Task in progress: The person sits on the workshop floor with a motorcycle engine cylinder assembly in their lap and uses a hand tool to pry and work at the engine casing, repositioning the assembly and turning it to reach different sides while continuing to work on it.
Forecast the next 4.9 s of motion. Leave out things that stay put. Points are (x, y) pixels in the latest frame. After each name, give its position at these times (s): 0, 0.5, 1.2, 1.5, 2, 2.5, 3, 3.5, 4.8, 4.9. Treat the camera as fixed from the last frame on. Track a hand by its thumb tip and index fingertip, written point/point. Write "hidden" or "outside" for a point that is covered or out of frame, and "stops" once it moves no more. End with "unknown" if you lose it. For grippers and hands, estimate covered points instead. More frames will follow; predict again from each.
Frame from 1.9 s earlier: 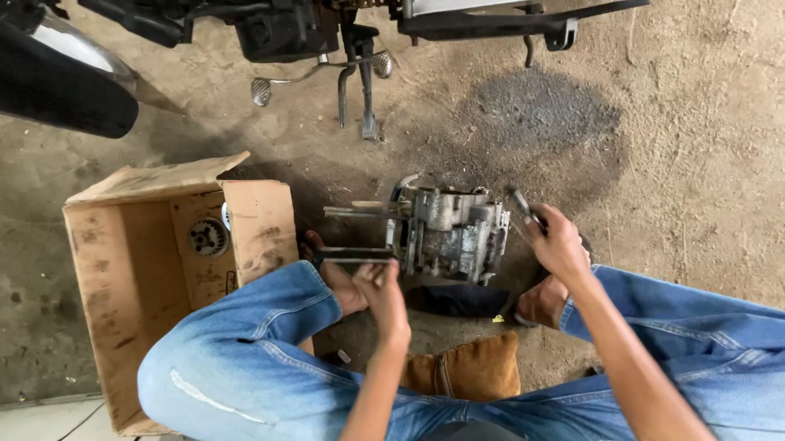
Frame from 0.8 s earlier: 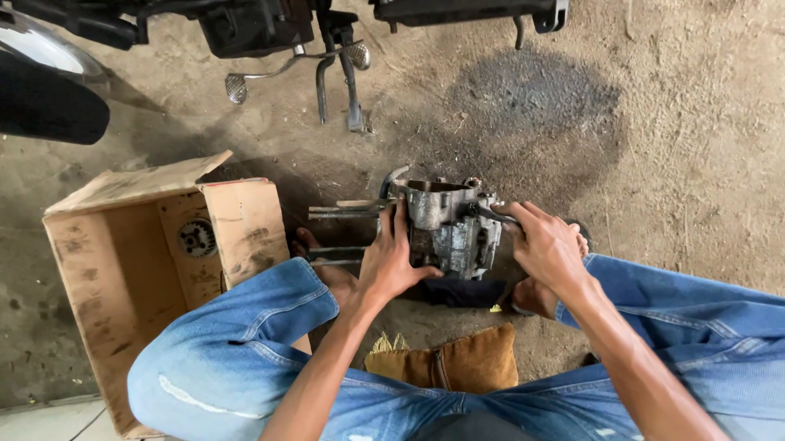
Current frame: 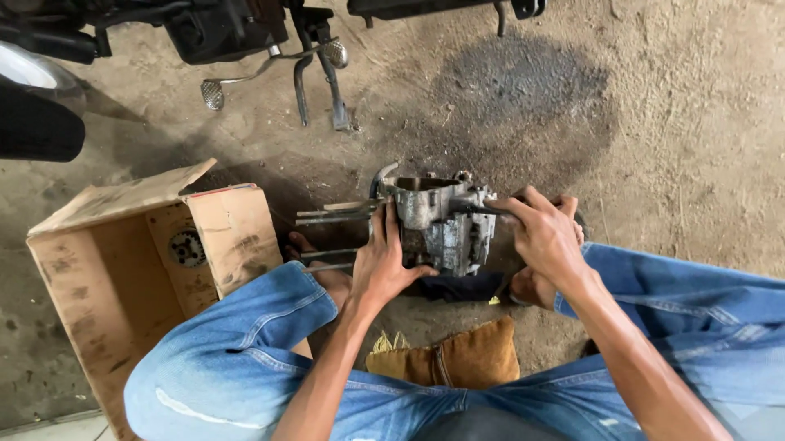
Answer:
slim dark-handled hand tool: (491, 211) (485, 209) (495, 222) (495, 231) (491, 228) (493, 219) (503, 232) (496, 228) (495, 229) (485, 217)
right hand: (509, 219)/(492, 203) (490, 214)/(475, 199) (499, 236)/(490, 213) (496, 239)/(489, 216) (494, 240)/(487, 215) (497, 226)/(489, 207) (499, 240)/(493, 218) (496, 235)/(491, 219) (491, 235)/(490, 216) (481, 224)/(484, 206)

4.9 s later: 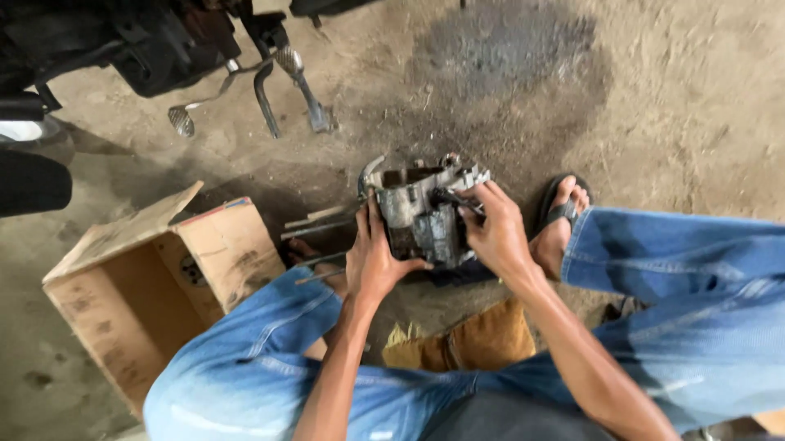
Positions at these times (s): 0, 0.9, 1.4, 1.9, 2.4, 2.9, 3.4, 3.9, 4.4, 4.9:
slim dark-handled hand tool: (466, 203) (480, 215) (519, 201) (490, 214) (481, 210) (481, 190) (481, 214) (482, 209) (480, 197) (457, 191)
left hand: (429, 271)/(365, 193) (429, 266)/(363, 189) (430, 269)/(368, 193) (443, 262)/(372, 189) (445, 257)/(359, 187) stops
right hand: (464, 211)/(464, 193) (476, 220)/(477, 203) (510, 208)/(505, 191) (484, 221)/(475, 200) (480, 217)/(472, 198) (476, 197)/(476, 179) (477, 222)/(476, 205) (480, 214)/(475, 198) (480, 205)/(473, 187) (467, 197)/(457, 182)

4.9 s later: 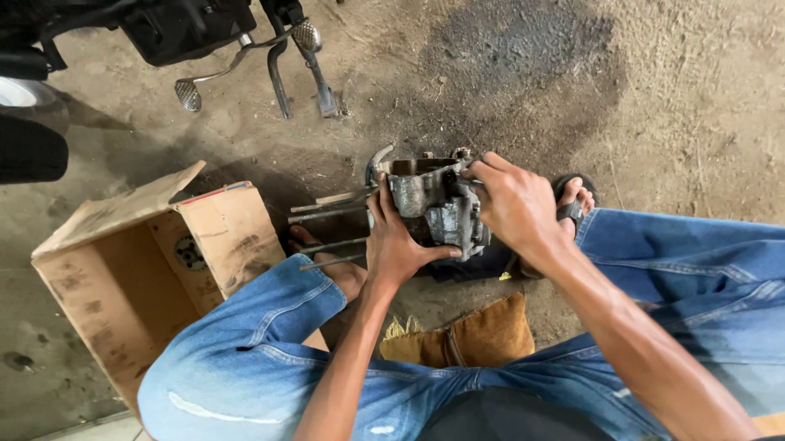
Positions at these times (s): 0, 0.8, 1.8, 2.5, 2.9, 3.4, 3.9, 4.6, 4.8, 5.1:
slim dark-handled hand tool: (472, 184) (469, 188) (478, 192) (482, 191) (475, 189) (497, 194) (480, 189) stops
right hand: (482, 191)/(473, 174) (478, 197)/(468, 182) (482, 202)/(477, 187) (484, 198)/(485, 184) (481, 204)/(479, 184) (507, 206)/(500, 187) (494, 201)/(471, 182) (499, 201)/(484, 183) stops

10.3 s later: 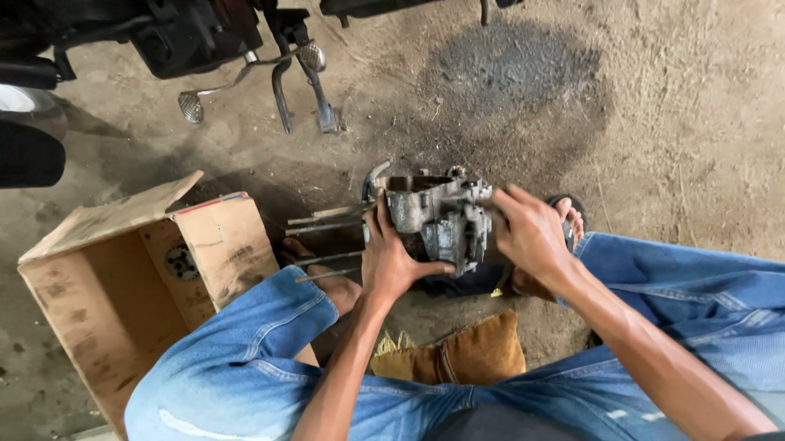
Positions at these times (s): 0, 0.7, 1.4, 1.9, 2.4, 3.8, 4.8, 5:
slim dark-handled hand tool: (487, 203) (488, 213) (487, 210) (497, 202) (481, 210) (503, 186) (466, 194) (470, 195)
right hand: (495, 215)/(491, 206) (496, 222)/(491, 214) (493, 220)/(486, 201) (509, 209)/(505, 202) (488, 217)/(482, 208) (506, 194)/(501, 180) (492, 204)/(472, 196) (492, 202)/(475, 194)

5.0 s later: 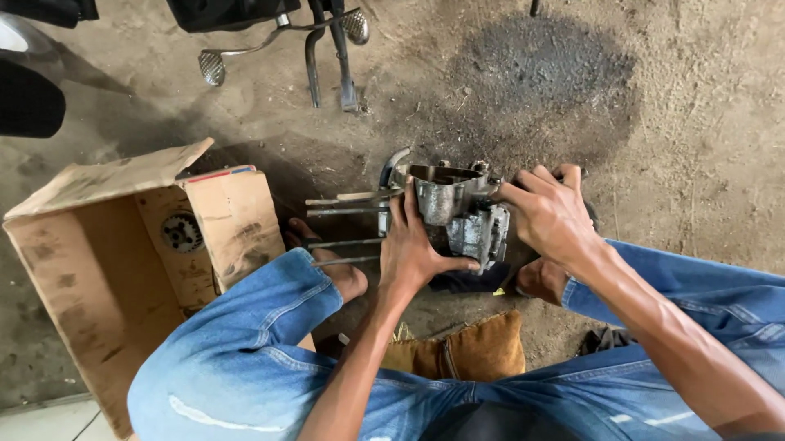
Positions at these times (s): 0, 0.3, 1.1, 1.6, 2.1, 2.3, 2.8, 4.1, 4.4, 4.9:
slim dark-handled hand tool: (497, 195) (495, 190) (504, 199) (496, 201) (492, 200) (537, 183) (548, 200) (520, 198) (513, 199) (522, 203)
right hand: (519, 203)/(503, 193) (512, 195)/(503, 184) (527, 208)/(511, 197) (510, 210)/(497, 200) (507, 212)/(491, 198) (550, 193)/(544, 185) (548, 219)/(537, 182) (541, 209)/(531, 190) (539, 210)/(524, 189) (529, 215)/(524, 187)

